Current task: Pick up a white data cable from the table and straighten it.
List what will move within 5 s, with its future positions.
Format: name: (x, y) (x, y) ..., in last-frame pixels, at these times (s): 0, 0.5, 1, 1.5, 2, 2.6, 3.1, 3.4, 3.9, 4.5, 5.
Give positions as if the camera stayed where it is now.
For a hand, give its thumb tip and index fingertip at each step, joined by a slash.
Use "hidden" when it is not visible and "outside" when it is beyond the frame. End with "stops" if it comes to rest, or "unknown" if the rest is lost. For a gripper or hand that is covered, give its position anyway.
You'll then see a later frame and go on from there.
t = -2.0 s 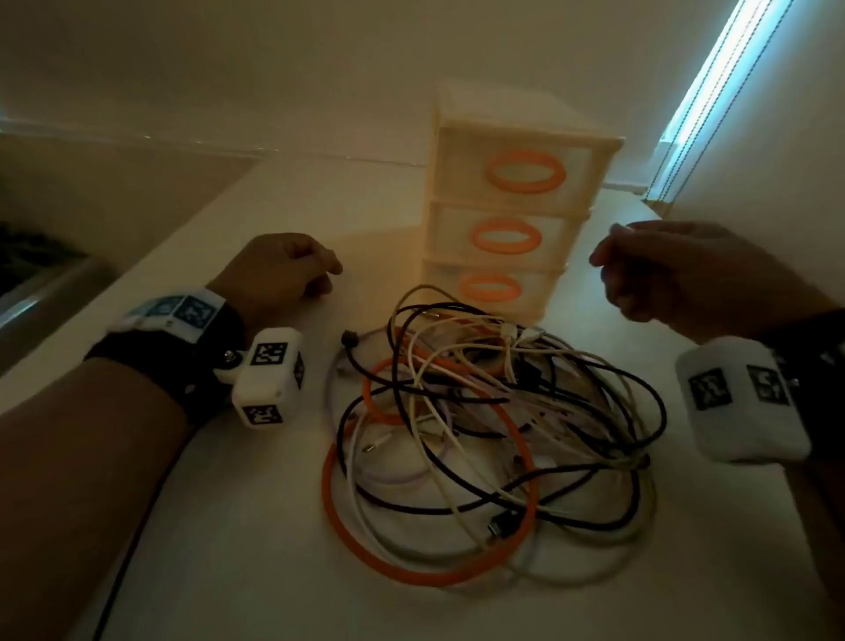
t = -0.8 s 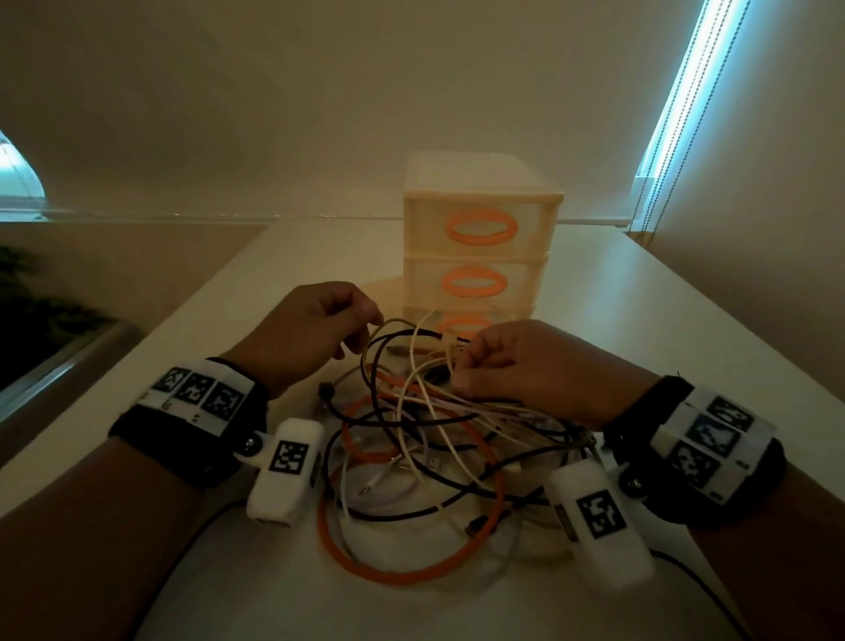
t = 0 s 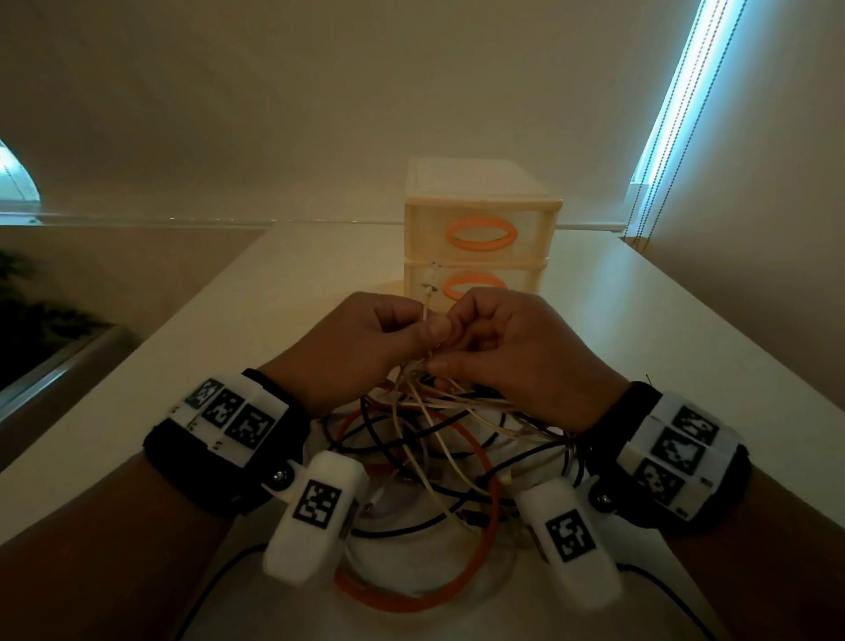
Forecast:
white USB data cable: (429, 386) (417, 341) (418, 340) (393, 342) (428, 321) (413, 380) (413, 351) (398, 334) (371, 297) (387, 348) (383, 334)
tangled bundle of black, orange and pale cables: (442, 469) (445, 448) (449, 454) (444, 456) (468, 444) (463, 440) (444, 434) (431, 425) (445, 420) (454, 414) (432, 431)
left hand: (444, 319)/(438, 356) (343, 248)/(365, 280) (371, 257)/(397, 288) (323, 232)/(334, 243) (325, 207)/(307, 260) (403, 267)/(413, 318) (344, 244)/(357, 276) (322, 228)/(328, 257) (205, 178)/(193, 203) (300, 204)/(318, 250) (315, 217)/(325, 242)
right hand: (437, 367)/(450, 342) (479, 399)/(481, 393) (475, 354)/(446, 308) (428, 373)/(437, 403) (512, 293)/(511, 327) (462, 293)/(450, 301) (449, 366)/(455, 383) (455, 397)/(451, 358) (506, 382)/(485, 340) (500, 377)/(489, 357) (413, 365)/(420, 393)

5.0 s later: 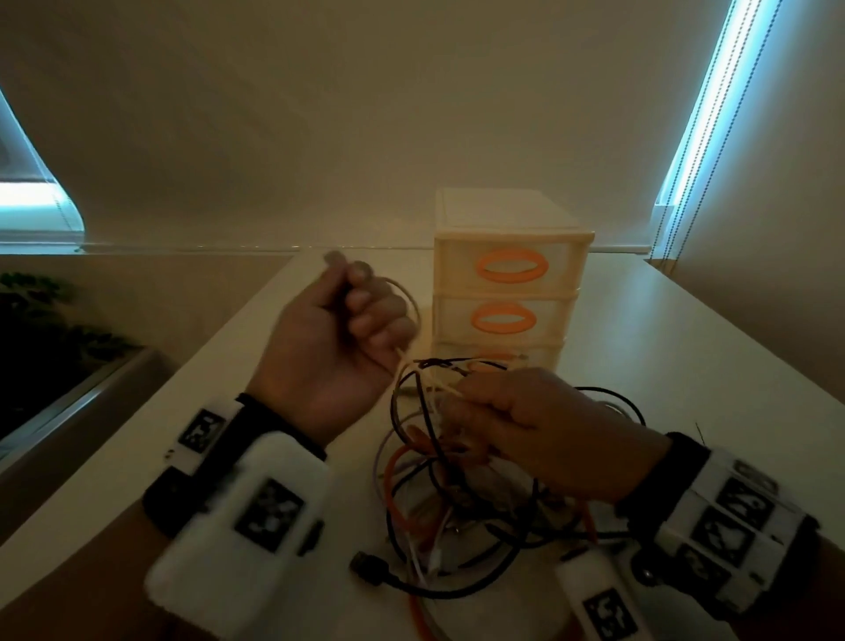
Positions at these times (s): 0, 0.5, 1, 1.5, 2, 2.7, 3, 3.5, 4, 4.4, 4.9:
white USB data cable: (416, 370) (468, 378) (431, 371) (400, 333) (423, 360) (406, 326) (388, 330) (392, 345) (428, 359) (446, 370) (448, 390)
tangled bundle of black, orange and pale cables: (475, 482) (507, 477) (472, 461) (472, 443) (482, 439) (466, 443) (482, 439) (492, 428) (492, 443) (506, 421) (501, 437)
left hand: (350, 255)/(361, 282) (453, 316)/(452, 372) (365, 269)/(372, 300) (285, 237)/(288, 261) (350, 257)/(361, 294) (295, 211)/(289, 243) (267, 209)/(284, 250) (288, 225)/(308, 262) (371, 260)/(387, 300) (377, 272)/(392, 316) (396, 283)/(414, 329)
right hand: (447, 403)/(454, 432) (520, 304)/(506, 324) (503, 438)/(499, 363) (529, 413)/(523, 325) (530, 378)/(521, 315) (486, 400)/(480, 349) (550, 391)/(550, 368) (545, 397)/(548, 379) (514, 377)/(502, 355) (547, 309)/(569, 319) (518, 382)/(506, 375)

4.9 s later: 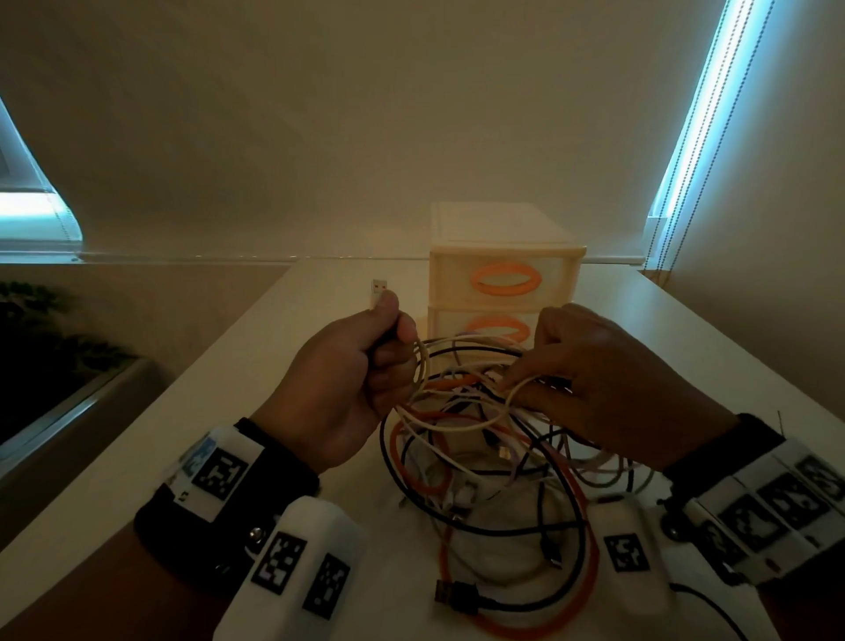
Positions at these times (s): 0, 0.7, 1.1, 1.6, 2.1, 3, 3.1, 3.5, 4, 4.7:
white USB data cable: (442, 403) (444, 394) (444, 395) (432, 407) (423, 413) (453, 363) (447, 368) (433, 392) (422, 392) (420, 383)
tangled bundle of black, orange and pale cables: (495, 449) (505, 440) (505, 435) (501, 450) (503, 435) (494, 458) (492, 457) (480, 459) (470, 453) (463, 461)
left hand: (391, 297)/(409, 343) (403, 310)/(416, 359) (392, 309)/(406, 359) (365, 283)/(380, 328) (374, 296)/(397, 343) (438, 338)/(443, 406) (433, 322)/(443, 378) (377, 302)/(390, 331) (364, 285)/(370, 319) (364, 280)/(376, 323)
right hand: (512, 395)/(500, 388) (568, 356)/(529, 334) (546, 309)/(550, 334) (524, 385)/(540, 398) (538, 315)/(531, 340) (512, 301)/(505, 328) (497, 304)/(485, 327) (493, 390)/(474, 359) (518, 374)/(526, 385) (560, 320)/(468, 311)

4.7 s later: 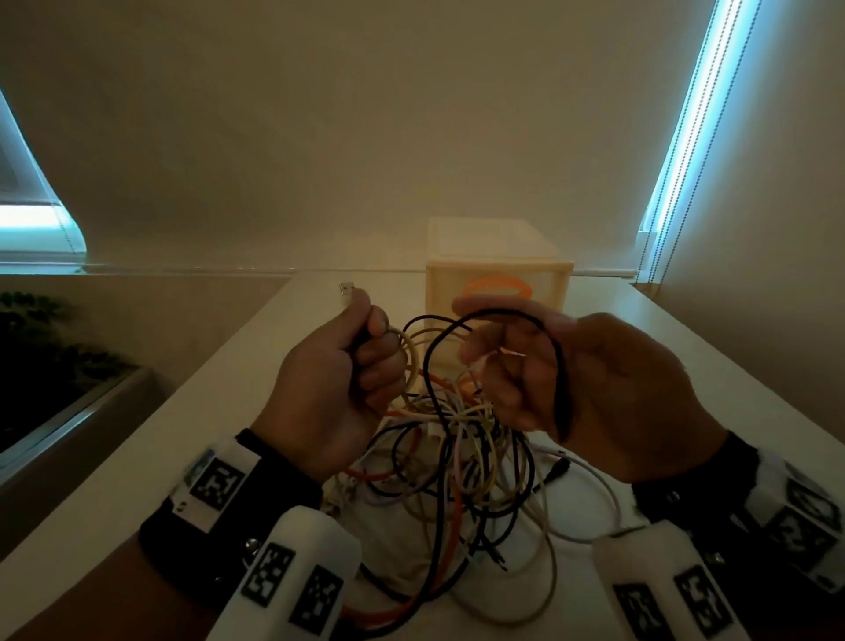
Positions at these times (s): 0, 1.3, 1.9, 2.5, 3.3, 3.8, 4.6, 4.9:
white USB data cable: (416, 390) (391, 364) (394, 351) (393, 369) (392, 347) (389, 346) (386, 376) (389, 385)
tangled bundle of black, orange and pale cables: (456, 463) (437, 449) (452, 422) (452, 431) (467, 414) (469, 394) hidden hidden
left hand: (364, 293)/(374, 334) (301, 259)/(326, 286) (294, 271)/(314, 290) (308, 271)/(327, 297) (291, 271)/(309, 293) (302, 270)/(323, 300) (306, 268)/(331, 301) (319, 275)/(342, 312)
right hand: (545, 330)/(460, 322) (530, 387)/(534, 370) (510, 371)/(480, 356) (501, 368)/(488, 352) (556, 292)/(547, 343) (507, 285)/(502, 313) unknown

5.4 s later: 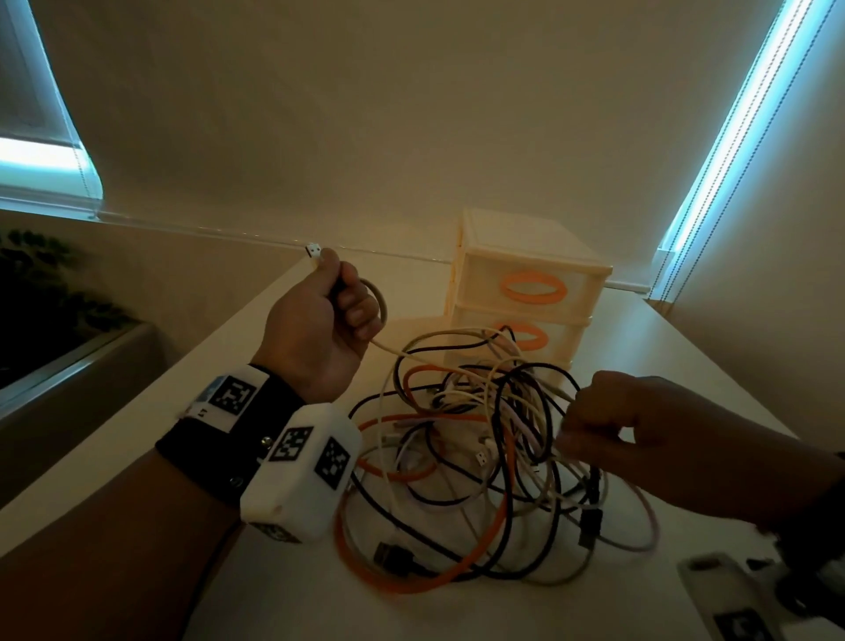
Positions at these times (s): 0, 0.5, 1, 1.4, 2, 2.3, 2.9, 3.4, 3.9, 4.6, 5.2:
white USB data cable: (403, 355) (390, 331) (403, 320) (400, 335) (472, 367) (481, 363) (478, 353) (485, 343) (481, 345) (477, 338) (447, 325)
tangled bundle of black, orange and pale cables: (475, 449) (497, 444) (523, 384) (511, 424) (510, 446) (508, 441) (506, 456) (492, 427) (492, 425) (503, 423) (475, 398)
left hand: (330, 250)/(352, 283) (271, 241)/(296, 262) (303, 230)/(329, 269) (314, 222)/(335, 263) (487, 375)/(452, 379) (472, 375)/(448, 383) (479, 366)/(454, 380) (479, 345)/(449, 355) (470, 345)/(450, 381) (470, 359)/(462, 380) (436, 312)/(442, 338)
right hand: (562, 442)/(575, 467) (608, 353)/(611, 393) (582, 260)/(574, 263) (556, 328)/(569, 322) (503, 396)/(490, 359) (548, 312)/(548, 343) (492, 342)/(492, 350) (500, 309)/(501, 331) (508, 310)/(508, 320) (539, 370)/(533, 338) (583, 393)/(571, 347)

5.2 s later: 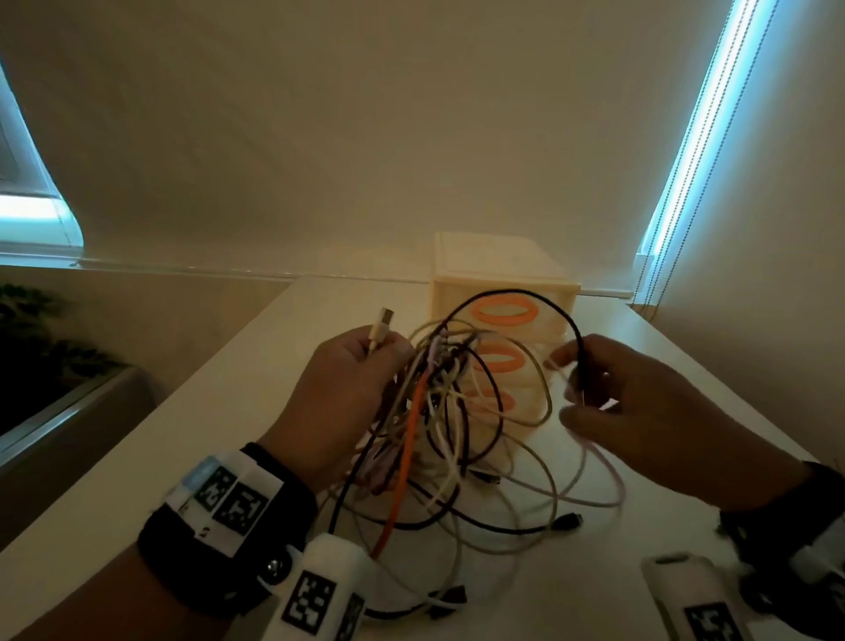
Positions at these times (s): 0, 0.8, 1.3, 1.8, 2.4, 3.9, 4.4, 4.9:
white USB data cable: (416, 357) (430, 359) (440, 359) (408, 408) (395, 401) (443, 391) (426, 347) (440, 353)
tangled bundle of black, orange and pale cables: (449, 430) (459, 438) (453, 448) (481, 451) (463, 505) (449, 459) (437, 438) (454, 456)
left hand: (404, 344)/(411, 371) (414, 348)/(424, 374) (414, 341)/(415, 375) (378, 308)/(396, 347) (295, 252)/(328, 294) (425, 374)/(410, 397) (398, 330)/(397, 351) (408, 325)/(416, 344)
right hand: (558, 415)/(541, 370) (542, 413)/(542, 398) (493, 355)/(501, 364) (549, 341)/(548, 363) (446, 401)/(430, 410) (502, 456)/(517, 423) (544, 383)/(533, 386) (505, 450)/(512, 425)

